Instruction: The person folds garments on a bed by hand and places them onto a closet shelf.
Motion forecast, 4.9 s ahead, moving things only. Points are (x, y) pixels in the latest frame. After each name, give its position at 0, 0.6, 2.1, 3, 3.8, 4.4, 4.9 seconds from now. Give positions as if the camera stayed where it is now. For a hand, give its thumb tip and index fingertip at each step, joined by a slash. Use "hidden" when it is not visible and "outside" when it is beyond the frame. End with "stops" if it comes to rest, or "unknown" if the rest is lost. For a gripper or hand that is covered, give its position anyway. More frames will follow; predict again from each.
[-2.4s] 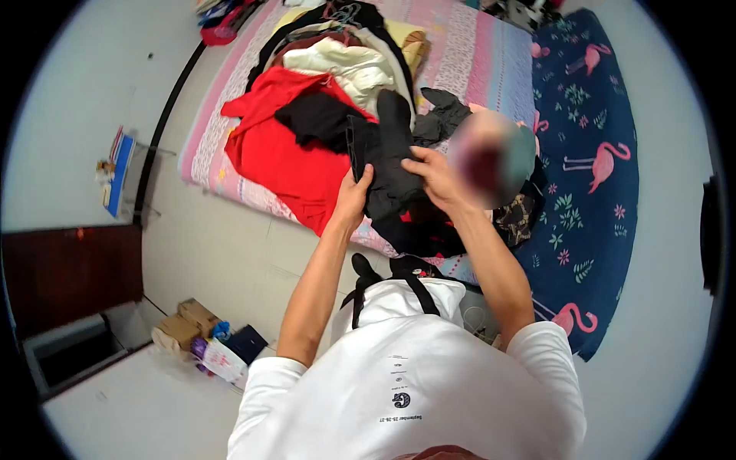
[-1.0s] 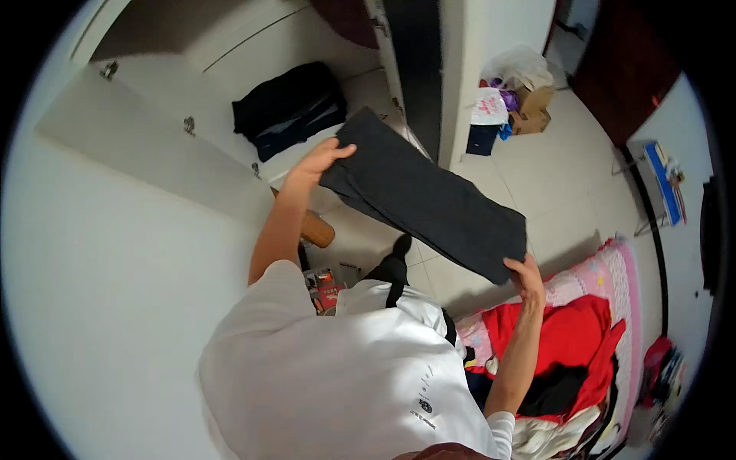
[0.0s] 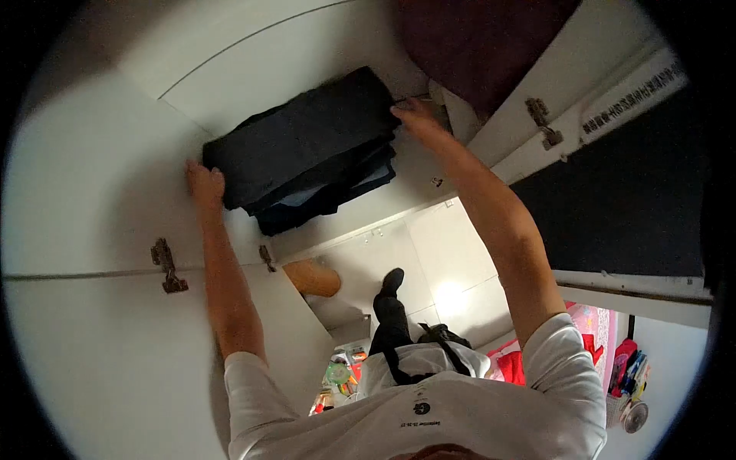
dark gray trousers: (301, 136) (305, 130) (314, 124) (302, 134) (312, 128) (283, 129) (349, 103)
left hand: (213, 167)/(193, 161) (246, 154)/(234, 145) (262, 136)/(255, 125) (311, 181)/(311, 172) (261, 177)/(270, 164) (257, 145)/(265, 152) (312, 107)/(304, 105)
right hand: (393, 111)/(407, 101) (392, 122)/(401, 122) (352, 126)/(358, 109) (370, 118)/(387, 113) (401, 68)/(401, 69) (303, 122)/(320, 107) (380, 139)/(378, 140)

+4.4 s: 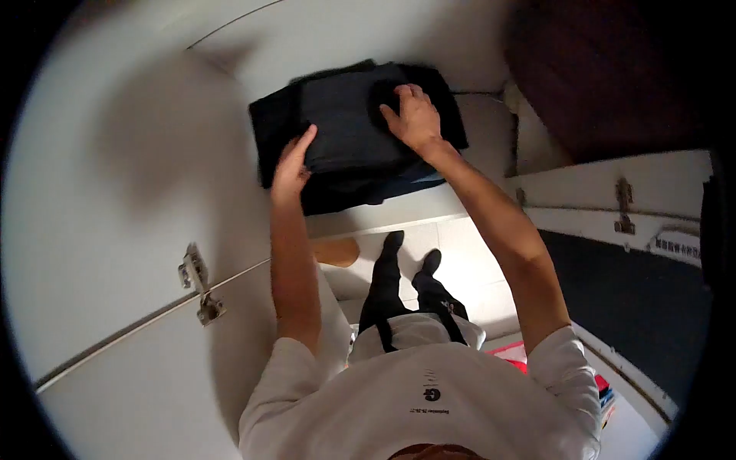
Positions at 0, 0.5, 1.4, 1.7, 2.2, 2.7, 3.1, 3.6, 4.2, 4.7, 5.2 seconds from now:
dark gray trousers: (354, 121) (442, 114) (495, 112) (482, 118) stops
black folded trousers: (276, 124) (276, 124) (276, 124) (276, 124) (276, 124) (276, 124) (348, 126) (361, 121) (310, 89) (336, 117) (315, 107)
charcoal textured garment: hidden hidden hidden hidden hidden hidden hidden hidden (396, 122) (410, 130) (425, 139)
left hand: (310, 127)/(315, 131) (396, 100)/(378, 89) (470, 103)/(475, 84) (474, 168)/(480, 152) (322, 154)/(323, 142) (302, 198)/(303, 190) (350, 179)/(337, 158) (389, 155)/(363, 125) (320, 90)/(307, 105) (420, 143)/(421, 120) (414, 120)/(403, 97)
right hand: (373, 109)/(394, 92) (460, 153)/(450, 144) (470, 147)/(466, 148) (472, 145)/(463, 148) (438, 117)/(450, 113) (440, 102)/(457, 97) (426, 89)/(436, 76) (415, 69)/(422, 58) (449, 141)/(446, 138) (485, 249)/(481, 245) (466, 259)/(463, 258)

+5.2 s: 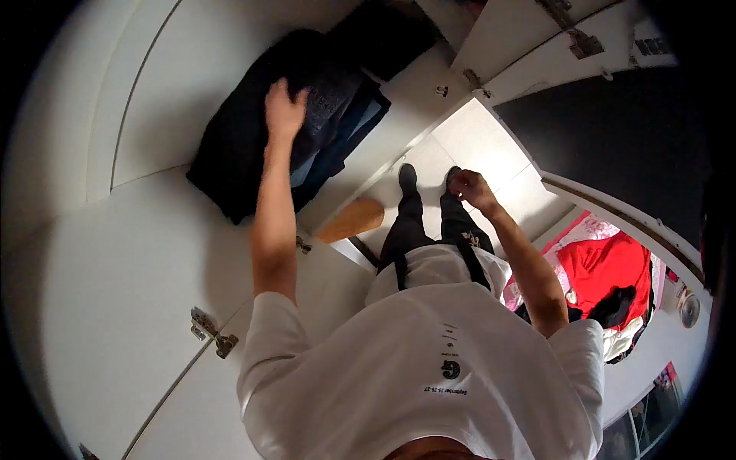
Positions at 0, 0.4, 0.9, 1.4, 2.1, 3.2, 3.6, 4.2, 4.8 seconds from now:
black folded trousers: (244, 127) (249, 122) (231, 130) (226, 134) (236, 121) (121, 200) (122, 202) (247, 116) (237, 113)
charcoal textured garment: (328, 98) (317, 80) (281, 85) (279, 93) (298, 96) (172, 151) (167, 159) (293, 94) (351, 81)
left hand: (306, 90)/(283, 78) (319, 103)/(306, 80) (278, 93)/(267, 89) (270, 90)/(256, 89) (286, 86)/(265, 80) (134, 196)/(144, 180) (135, 199)/(141, 191) (288, 117)/(276, 105) (217, 146)/(228, 141)
right hand: (453, 182)/(452, 181) (415, 144)/(412, 141) (352, 69)/(355, 66) (333, 98)/(332, 99) (338, 103)/(333, 104) (254, 147)/(264, 129) (315, 113)/(326, 99) (275, 123)/(308, 82) (377, 48)/(372, 48)

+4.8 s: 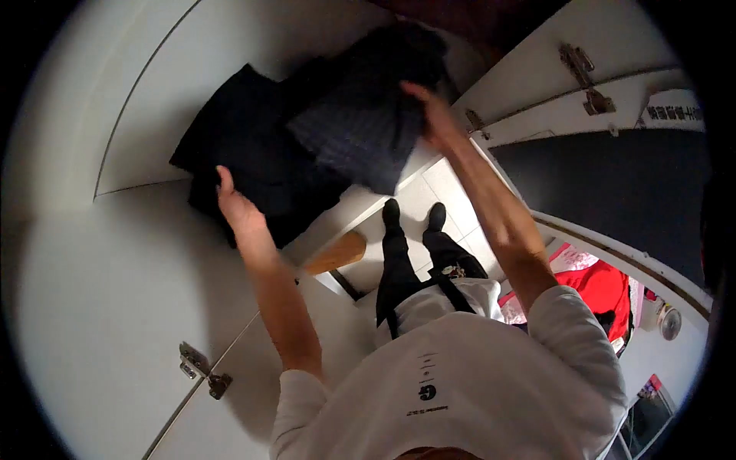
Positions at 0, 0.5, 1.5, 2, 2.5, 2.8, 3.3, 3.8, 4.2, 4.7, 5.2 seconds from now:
black folded trousers: (239, 132) (251, 141) (246, 141) (248, 175) (257, 173) (254, 179) (231, 200) (208, 164) (217, 185) (243, 131) (320, 64)
charcoal textured garment: (368, 115) (449, 95) (394, 70) (363, 82) (363, 82) (363, 82) (363, 82) (363, 82) (363, 82) (363, 82) hidden
navy folded trousers: hidden hidden hidden hidden hidden hidden hidden hidden hidden (208, 228) (256, 180)
left hand: (219, 166)/(228, 162) (234, 166)/(240, 165) (250, 163)/(250, 163) (347, 169)/(324, 148) (225, 214)/(213, 228) (227, 214)/(217, 224) (227, 221)/(218, 227) (215, 222)/(186, 222) (204, 213)/(214, 199) (225, 212)/(219, 206) (234, 204)/(229, 214)
right hand: (402, 84)/(392, 84) (422, 62)/(425, 43) (404, 47)/(413, 34) (372, 112)/(387, 96) (355, 97)/(355, 72) (282, 168)/(256, 139) (262, 231)/(226, 200) (251, 176)/(256, 158) (235, 208)/(245, 168) (254, 139)/(269, 131) (332, 29)/(334, 37)

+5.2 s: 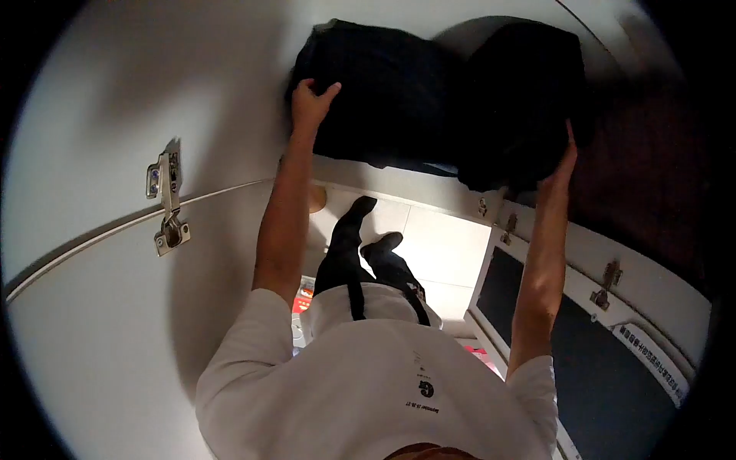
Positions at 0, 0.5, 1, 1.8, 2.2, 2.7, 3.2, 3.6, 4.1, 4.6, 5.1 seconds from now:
black folded trousers: (517, 103) (530, 110) (531, 114) (534, 119) (494, 51) (523, 141) hidden hidden hidden hidden hidden
navy folded trousers: (379, 92) (378, 91) (395, 89) (424, 123) (382, 187) (360, 135) (508, 187) (550, 157) (537, 145) (520, 137) (520, 137)
left hand: (340, 84)/(314, 82) (339, 87)/(315, 77) (365, 89)/(344, 66) (399, 154)/(389, 120) (344, 232)/(331, 191) (330, 164)/(284, 113) (481, 163)/(463, 133) (528, 135)/(511, 107) (503, 160)/(513, 152) (413, 82)/(410, 61) (399, 84)/(388, 58)
right hand: (567, 119)/(549, 111) (574, 131)/(559, 120) (578, 137)/(562, 125) (591, 142)/(576, 130) (469, 88)/(472, 79) (454, 116)/(416, 123) (518, 209)/(518, 192) (555, 167)/(570, 159) (499, 129)/(516, 116) (499, 110)/(507, 109) (467, 107)/(494, 94)

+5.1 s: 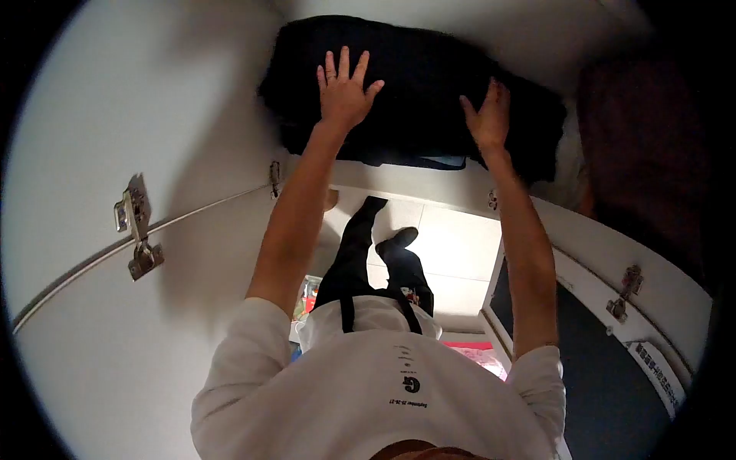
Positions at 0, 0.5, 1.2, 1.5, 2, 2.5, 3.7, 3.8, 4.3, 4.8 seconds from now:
dark folded jeans: (385, 92) (385, 92) (385, 92) (354, 76) (367, 88) (366, 93) (377, 85) (389, 82) (385, 82) (425, 58)
left hand: (378, 79)/(364, 53) (308, 135)/(296, 126) (300, 110)/(283, 116) (298, 103)/(283, 98) (300, 85)/(300, 57) (274, 96)/(272, 89) (376, 157)/(383, 141) (390, 161)/(398, 149) (460, 151)/(473, 104) (425, 50)/(407, 48)
right hand: (460, 96)/(491, 79) (389, 148)/(399, 93) (330, 126)/(343, 75) (340, 99)/(341, 67) (344, 80)/(366, 57) (366, 46)/(389, 42) (310, 140)/(302, 129) (323, 132)/(313, 119) (486, 122)/(497, 125) (528, 110)/(517, 104)

